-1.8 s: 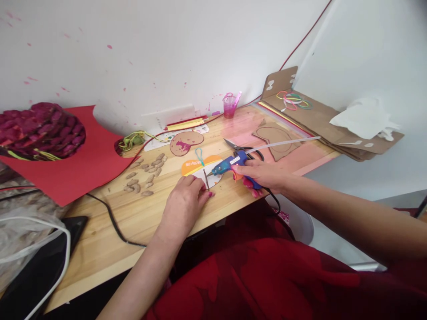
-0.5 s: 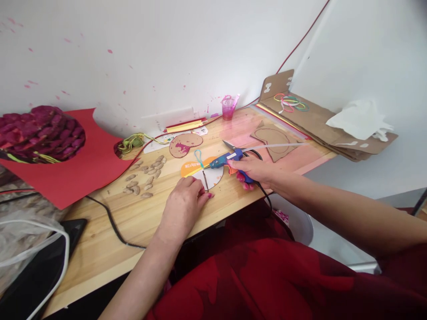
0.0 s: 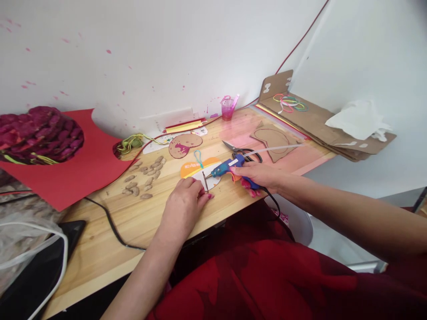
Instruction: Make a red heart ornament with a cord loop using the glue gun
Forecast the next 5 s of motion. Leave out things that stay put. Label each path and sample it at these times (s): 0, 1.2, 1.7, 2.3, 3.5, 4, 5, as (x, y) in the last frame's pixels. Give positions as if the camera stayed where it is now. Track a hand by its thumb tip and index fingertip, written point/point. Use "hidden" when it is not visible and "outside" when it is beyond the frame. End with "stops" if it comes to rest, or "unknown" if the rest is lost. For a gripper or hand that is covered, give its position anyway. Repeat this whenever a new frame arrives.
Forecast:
blue hot glue gun: (233, 164) (230, 158) (234, 160) (233, 162) (231, 161) (245, 155) (257, 157)
left hand: (208, 193)/(203, 196) (208, 193)/(203, 197) (208, 194)/(203, 196) (210, 195)/(203, 197) (207, 194)/(202, 196) (193, 195)/(196, 197) (190, 193)/(198, 186)
right hand: (230, 169)/(236, 178) (226, 162)/(233, 170) (230, 166)/(237, 175) (231, 167)/(238, 177) (226, 163)/(234, 172) (243, 159)/(248, 167) (256, 162)/(253, 171)

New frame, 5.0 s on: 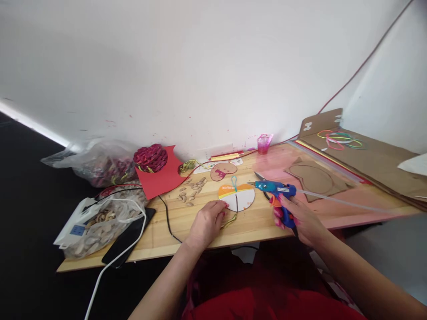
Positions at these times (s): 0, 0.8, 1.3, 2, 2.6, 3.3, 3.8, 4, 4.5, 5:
blue hot glue gun: (280, 191) (279, 188) (293, 180) (289, 188) (286, 190) (279, 188) (275, 185) (269, 183) (262, 185) (264, 187)
red paper sheet with cutouts: (165, 178) (157, 163) (228, 188) (240, 195) (243, 198) (240, 197) (240, 196) (239, 196) (232, 198) (231, 200)
left hand: (219, 210)/(226, 206) (139, 169)/(140, 168) (207, 184)/(201, 179) (226, 188)/(220, 185) (229, 191)/(225, 189) (227, 190)/(224, 187) (228, 191)/(225, 187) (227, 191)/(224, 187) (220, 192)/(217, 188) (220, 193)/(217, 189)
right hand: (278, 195)/(277, 203) (277, 191)/(274, 200) (299, 182)/(286, 190) (277, 197)/(278, 193) (276, 198)/(275, 196) (269, 196)/(270, 194) (266, 193)/(264, 189) (260, 190)/(260, 187) (253, 195)/(254, 193) (255, 196)/(254, 196)

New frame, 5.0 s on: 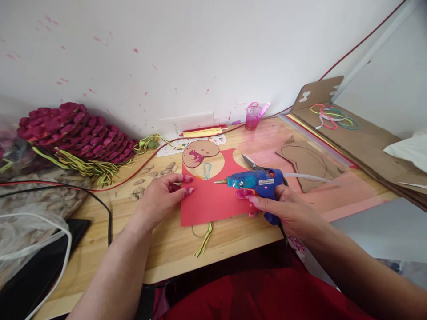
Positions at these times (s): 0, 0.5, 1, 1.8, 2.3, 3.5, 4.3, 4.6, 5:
blue hot glue gun: (260, 182) (259, 181) (257, 181) (257, 180) (257, 181) (255, 185) (263, 178) (270, 168) (264, 170)
red paper sheet with cutouts: (213, 200) (212, 198) (212, 198) (211, 197) (211, 196) (212, 197) (214, 196) stops
left hand: (196, 189)/(192, 181) (194, 186)/(191, 180) (192, 185)/(191, 180) (189, 185)/(191, 179) (191, 184)/(192, 178) (190, 185)/(192, 176) (194, 190)/(198, 193) (195, 192)/(198, 190) (188, 192)/(187, 182)
right hand: (249, 197)/(245, 192) (248, 197)/(244, 191) (246, 195)/(243, 189) (246, 195)/(243, 190) (246, 196)/(243, 191) (242, 199)/(240, 198) (251, 193)/(250, 185) (254, 180)/(257, 172) (250, 183)/(250, 179)

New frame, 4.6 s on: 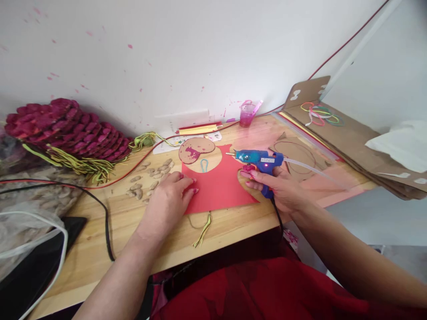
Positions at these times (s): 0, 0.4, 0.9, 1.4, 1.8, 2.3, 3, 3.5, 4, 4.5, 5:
blue hot glue gun: (263, 161) (258, 163) (258, 163) (258, 163) (259, 161) (258, 167) (253, 169) stops
left hand: (192, 187)/(195, 185) (185, 186)/(184, 177) (188, 188)/(186, 178) (186, 188)/(186, 177) (186, 188)/(186, 179) (187, 189)/(187, 181) (186, 189)/(187, 180) (187, 190)/(190, 183) (187, 190)/(191, 183) (186, 191)/(190, 183) (188, 191)/(194, 187)
right hand: (249, 173)/(251, 166) (245, 176)/(245, 172) (244, 175)/(244, 172) (245, 175)/(245, 171) (245, 174)/(244, 165) (244, 181)/(246, 178) (241, 182)/(243, 180) (243, 182)/(242, 177) (243, 183)/(241, 177) (242, 183)/(240, 179) (242, 182)/(239, 175)

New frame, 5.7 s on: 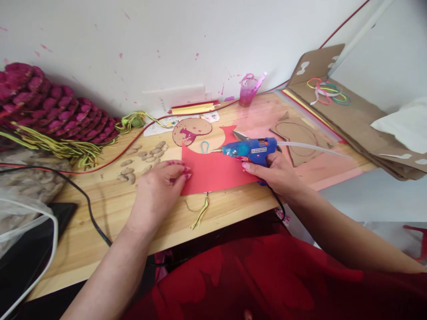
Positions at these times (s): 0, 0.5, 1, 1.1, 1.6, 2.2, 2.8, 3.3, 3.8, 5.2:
left hand: (185, 173)/(192, 172) (187, 176)/(192, 173) (186, 175)/(191, 171) (186, 175)/(191, 171) (189, 177)/(192, 172) (191, 179)/(195, 175) (192, 177)/(184, 154) (192, 178)/(186, 156) (191, 177)/(186, 156) (192, 186)/(205, 181)
right hand: (242, 165)/(240, 159) (243, 165)/(241, 161) (242, 165)/(240, 160) (242, 165)/(240, 159) (241, 166)/(240, 158) (242, 166)/(240, 161) (241, 166)/(237, 161) (241, 166)/(238, 162) (241, 166)/(238, 162) (240, 167)/(241, 169)

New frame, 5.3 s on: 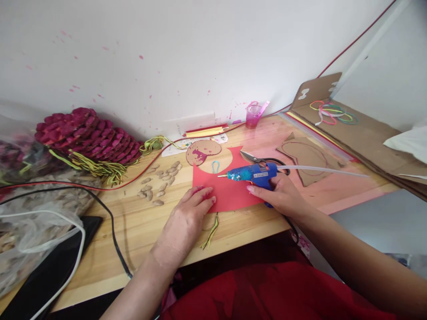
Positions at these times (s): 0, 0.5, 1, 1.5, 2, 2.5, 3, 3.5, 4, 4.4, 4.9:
blue hot glue gun: (257, 174) (259, 171) (272, 167) (272, 167) (270, 168) (269, 167) (268, 167) (274, 155) (267, 158) (267, 169) (249, 172)
red paper sheet with cutouts: (222, 190) (224, 190) (225, 188) (226, 187) (228, 187) (228, 188) (228, 188) (229, 189) (209, 181) (207, 183) (205, 183)
left hand: (203, 206)/(216, 200) (210, 209)/(220, 194) (208, 207)/(220, 194) (210, 201)/(220, 196) (212, 205)/(220, 197) (218, 200)/(222, 190) (220, 201)/(221, 190) (205, 204)/(227, 175) (208, 196)/(219, 182) (201, 201)/(211, 193) (196, 206)/(208, 193)
right hand: (248, 187)/(250, 189) (250, 183)/(246, 175) (256, 179)/(256, 174) (256, 179)/(256, 173) (258, 182)/(255, 172) (259, 181)/(257, 172) (257, 183)/(255, 173) (264, 168)/(250, 160) (263, 169)/(244, 170) (266, 176)/(265, 188) (243, 182)/(258, 191)

